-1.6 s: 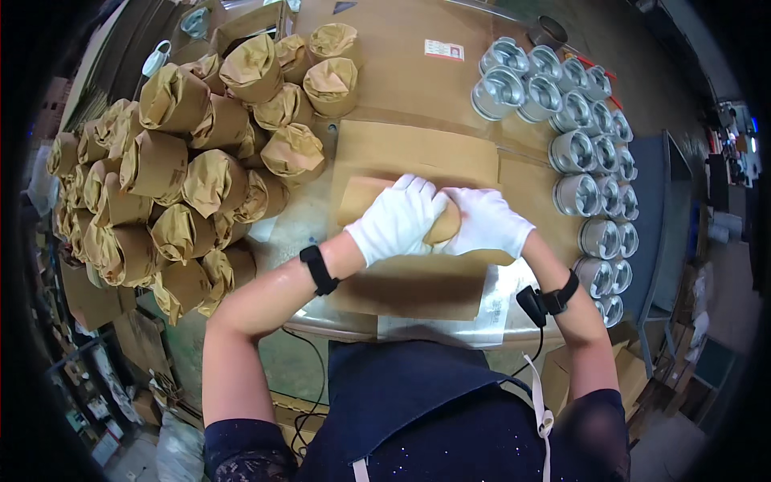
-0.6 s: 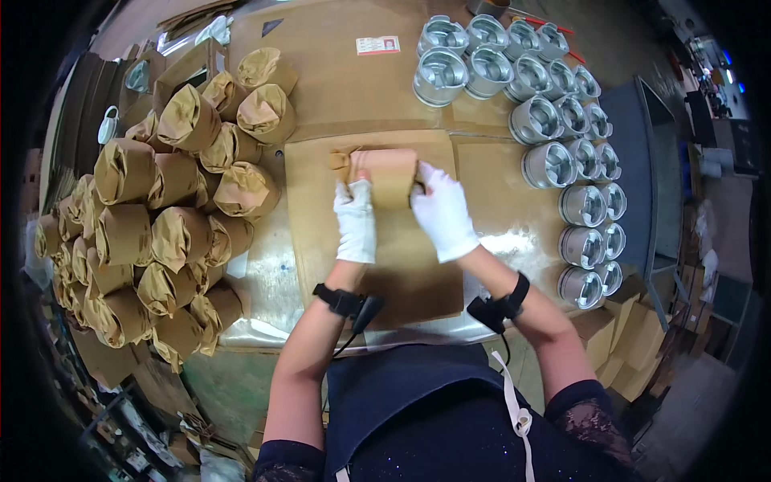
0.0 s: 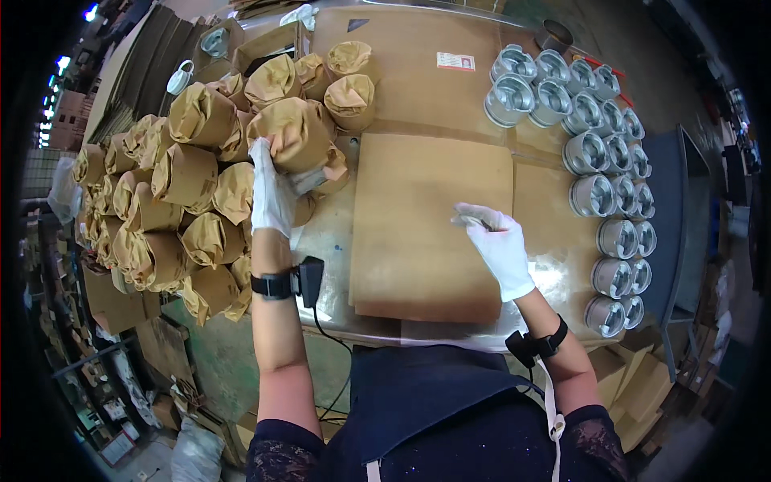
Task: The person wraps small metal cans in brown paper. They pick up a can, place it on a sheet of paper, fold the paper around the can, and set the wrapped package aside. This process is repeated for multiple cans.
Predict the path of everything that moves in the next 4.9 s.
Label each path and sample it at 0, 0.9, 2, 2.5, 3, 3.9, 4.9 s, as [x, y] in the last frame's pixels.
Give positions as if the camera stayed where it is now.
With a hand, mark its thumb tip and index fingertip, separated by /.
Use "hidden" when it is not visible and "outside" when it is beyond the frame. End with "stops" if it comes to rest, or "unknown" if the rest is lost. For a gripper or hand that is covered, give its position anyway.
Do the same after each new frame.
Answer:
silver metal can: [592, 195] [592, 190] [495, 255] [446, 269] hidden hidden hidden
brown wrapping paper: [431, 227] [431, 227] [428, 225] [430, 224] [436, 201] [455, 178] [312, 47]
left hand: [263, 137]/[287, 134] [425, 314]/[441, 292] [434, 310]/[445, 289] [438, 309]/[446, 295] [438, 186]/[431, 166] [424, 169]/[410, 159] [288, 37]/[307, 38]
right hand: [468, 226]/[458, 209] [563, 183]/[575, 187] [497, 239]/[490, 229] [446, 250]/[437, 254] [446, 227]/[453, 183] [463, 202]/[476, 159] [502, 179]/[496, 167]

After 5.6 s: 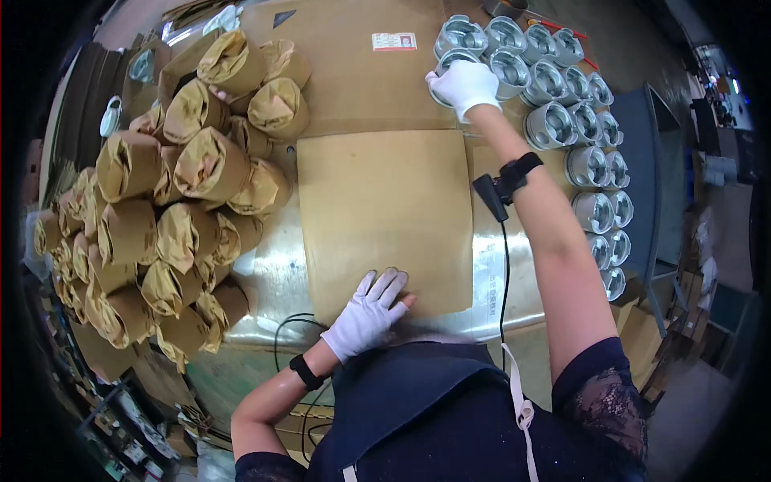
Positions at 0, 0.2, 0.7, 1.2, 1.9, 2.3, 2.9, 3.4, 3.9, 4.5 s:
silver metal can: [454, 77] [457, 119] [403, 274] hidden hidden hidden hidden hidden hidden hidden
silver metal can: [549, 125] [549, 125] [549, 125] [549, 125] [549, 125] [549, 125] [549, 125] [549, 125] [541, 135] [416, 259]
brown wrapping paper: [385, 221] [385, 221] [386, 224] [381, 216] [402, 165] [401, 173] [270, 165] [177, 119] [173, 114] [173, 114]
left hand: [396, 312]/[408, 297] [395, 314]/[404, 300] [390, 319]/[391, 308] [402, 232]/[399, 193] [364, 154]/[358, 137] [381, 168]/[359, 154] [230, 168]/[249, 151] [182, 167]/[175, 145] [393, 317]/[405, 303] [393, 284]/[392, 272]
right hand: [432, 75]/[449, 77] [450, 108]/[449, 108] [402, 254]/[397, 256] [416, 249]/[411, 193] [409, 192]/[431, 144] [443, 184]/[442, 165] [432, 204]/[426, 179] [514, 133]/[530, 126] [534, 143]/[547, 136] [413, 247]/[420, 247]

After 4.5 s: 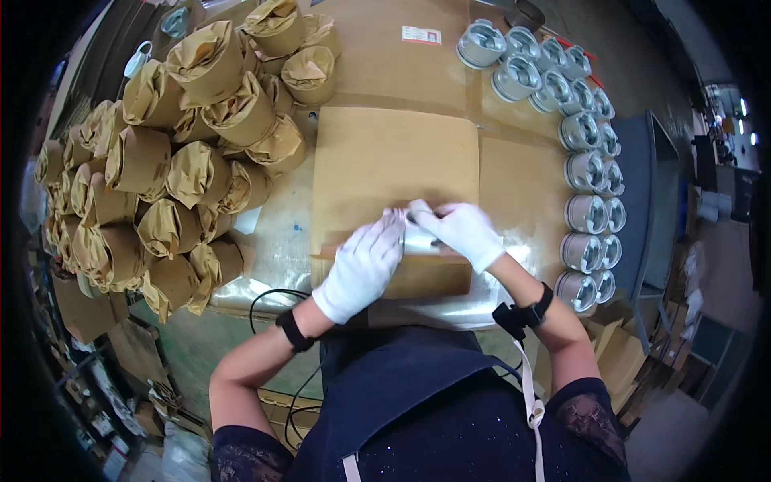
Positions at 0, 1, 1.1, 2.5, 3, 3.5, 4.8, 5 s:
silver metal can: [584, 172] [584, 172] [584, 172] [584, 172] [584, 212] [437, 238] hidden hidden
brown wrapping paper: [395, 193] [419, 150] [416, 151] [256, 237] stops
brown wrapping paper: hidden hidden hidden [392, 203] [392, 203] [393, 203] [402, 156] [408, 163]
left hand: [396, 252]/[397, 238] [378, 138]/[384, 119] [376, 131]/[383, 111] [247, 261]/[239, 252] [386, 299]/[401, 278] [385, 301]/[392, 289] [363, 145]/[357, 124] [379, 151]/[371, 141]
right hand: [418, 218]/[424, 222] [418, 181]/[436, 131] [419, 180]/[438, 131] [450, 228]/[446, 217] [575, 225]/[593, 224] [436, 234]/[423, 223] [413, 189]/[433, 131] [418, 194]/[427, 139]

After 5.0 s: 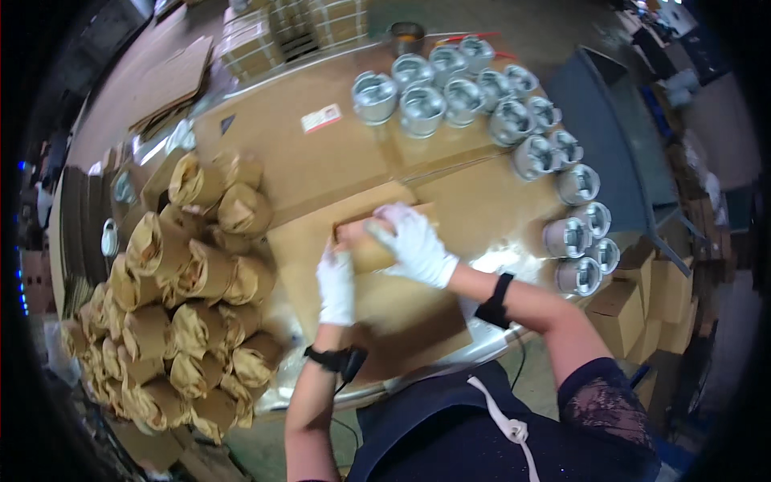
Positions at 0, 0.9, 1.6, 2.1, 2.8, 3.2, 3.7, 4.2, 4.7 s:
silver metal can: [565, 237] [565, 237] [569, 238] [493, 270] [409, 321] [399, 316] hidden hidden hidden
brown wrapping paper: [369, 241] [278, 361] [233, 371] stops
brown wrapping paper: hidden [373, 280] [373, 280] [373, 280] [371, 280] [368, 281] [382, 276] [378, 227] [377, 236]
left hand: [337, 244]/[329, 236] [258, 378]/[262, 360] [318, 374]/[306, 358] [401, 367]/[404, 353] [401, 370]/[400, 362] [382, 338]/[377, 329] [394, 300]/[375, 265] [340, 239]/[332, 229] [361, 246]/[349, 236]
right hand: [385, 268]/[365, 223] [382, 279]/[376, 274] [565, 257]/[582, 253] [490, 272]/[491, 259] [400, 314]/[398, 315] [412, 302]/[411, 291] [408, 301]/[391, 254] [382, 253]/[380, 204] [402, 224]/[401, 212]

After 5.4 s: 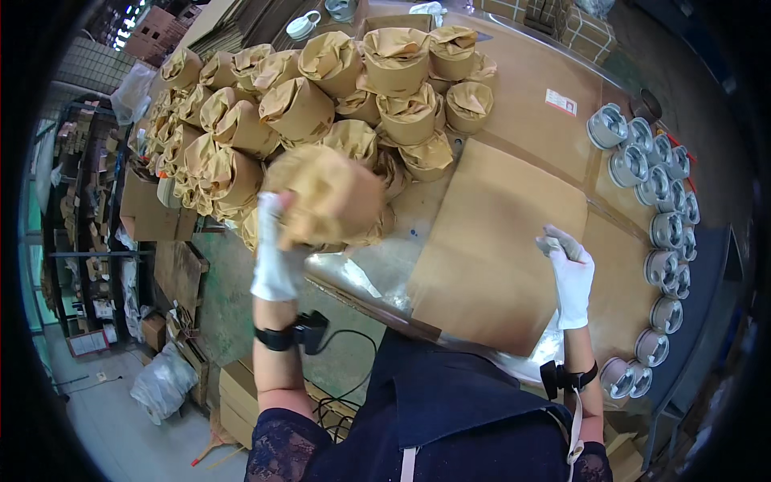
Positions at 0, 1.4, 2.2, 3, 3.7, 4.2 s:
silver metal can: [617, 377] [617, 377] [609, 349] hidden hidden hidden
brown wrapping paper: [498, 245] [534, 248] [532, 250] [535, 225] [567, 216] [547, 221]
left hand: [281, 193]/[305, 184] [512, 323]/[536, 303] [508, 331]/[521, 325] [549, 269]/[571, 231] [550, 190]/[561, 171] [544, 217]/[527, 197]
right hand: [549, 248]/[544, 231] [591, 278]/[599, 268] [600, 346]/[603, 343] [556, 264]/[572, 233] [563, 236]/[600, 208] [580, 239]/[580, 229]

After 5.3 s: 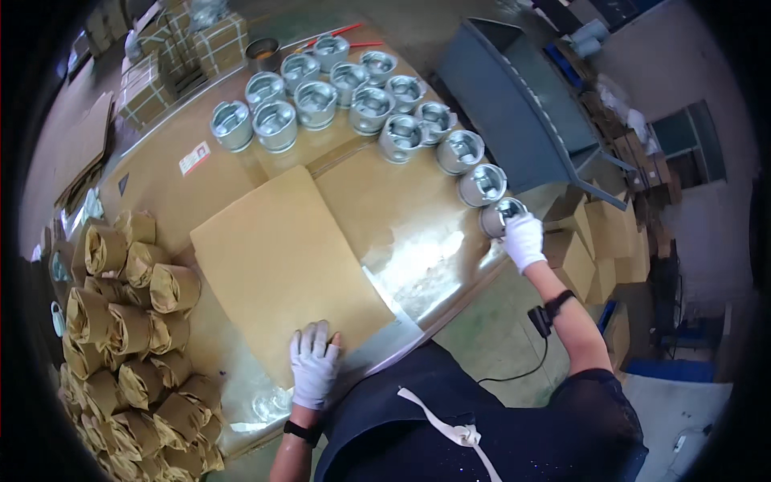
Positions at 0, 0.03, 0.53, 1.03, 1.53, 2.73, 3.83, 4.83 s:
silver metal can: [502, 218] [505, 219] [335, 293] hidden hidden hidden hidden hidden
silver metal can: [482, 186] [482, 186] [482, 186] [482, 186] [482, 186] [482, 186] [458, 191] hidden
brown wrapping paper: [289, 271] [289, 271] [275, 277] [277, 264] [265, 231] [235, 310] [194, 363] [194, 363]
brown wrapping paper: hidden hidden hidden hidden hidden [264, 277] [280, 281] [280, 283]
left hand: [337, 354]/[338, 336] [336, 347]/[338, 332] [329, 353]/[328, 341] [252, 255]/[242, 244] [264, 252]/[243, 226] [223, 328]/[222, 312] [344, 339]/[344, 324] [296, 287]/[274, 257]
right hand: [502, 225]/[515, 221] [508, 226]/[518, 222] [335, 295]/[320, 284] [288, 272]/[269, 240] [291, 260]/[268, 209] [275, 332]/[257, 326] [456, 204]/[472, 193] [311, 285]/[291, 251]

